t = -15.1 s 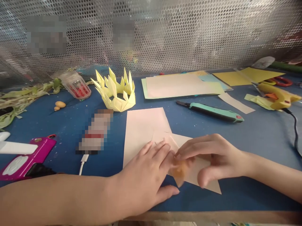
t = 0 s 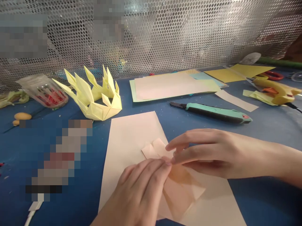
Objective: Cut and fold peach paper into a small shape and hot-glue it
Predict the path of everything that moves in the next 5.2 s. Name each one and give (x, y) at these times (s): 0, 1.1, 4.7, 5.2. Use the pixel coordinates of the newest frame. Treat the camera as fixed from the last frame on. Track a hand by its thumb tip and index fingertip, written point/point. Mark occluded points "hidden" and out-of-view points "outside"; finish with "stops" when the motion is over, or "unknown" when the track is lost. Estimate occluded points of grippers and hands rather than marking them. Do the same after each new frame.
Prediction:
small folded peach paper: (176, 179) (172, 173) (163, 166) (163, 165)
right hand: (188, 162)/(172, 165) (180, 171)/(182, 175) (171, 159)/(158, 151) (170, 165)/(156, 151)

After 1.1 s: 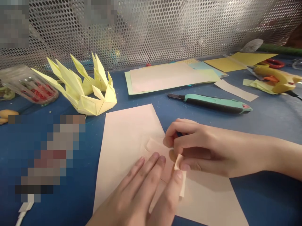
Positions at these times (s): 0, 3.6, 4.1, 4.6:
small folded peach paper: (170, 166) (161, 160) (161, 159) (160, 156)
left hand: (165, 206)/(174, 175) (172, 209)/(175, 178) (169, 204)/(173, 185) (151, 194)/(165, 185)
right hand: (179, 165)/(180, 168) (169, 152)/(155, 145) (167, 159)/(153, 145) (169, 153)/(169, 152)

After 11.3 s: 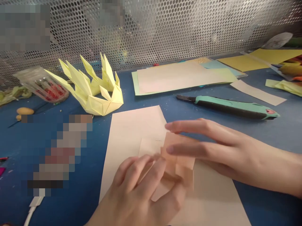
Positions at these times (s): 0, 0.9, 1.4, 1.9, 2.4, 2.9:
small folded peach paper: (177, 163) (179, 184) (185, 186) (181, 184) (180, 185) (182, 188)
left hand: (159, 190)/(180, 181) (152, 186)/(168, 191) (166, 210)/(172, 194) (165, 211)/(175, 185) (169, 216)/(175, 182) (168, 216)/(172, 183)
right hand: (195, 149)/(171, 149) (188, 206)/(190, 205) (191, 212)/(205, 217) (178, 192)/(192, 196) (177, 196)/(192, 204) (184, 201)/(195, 215)

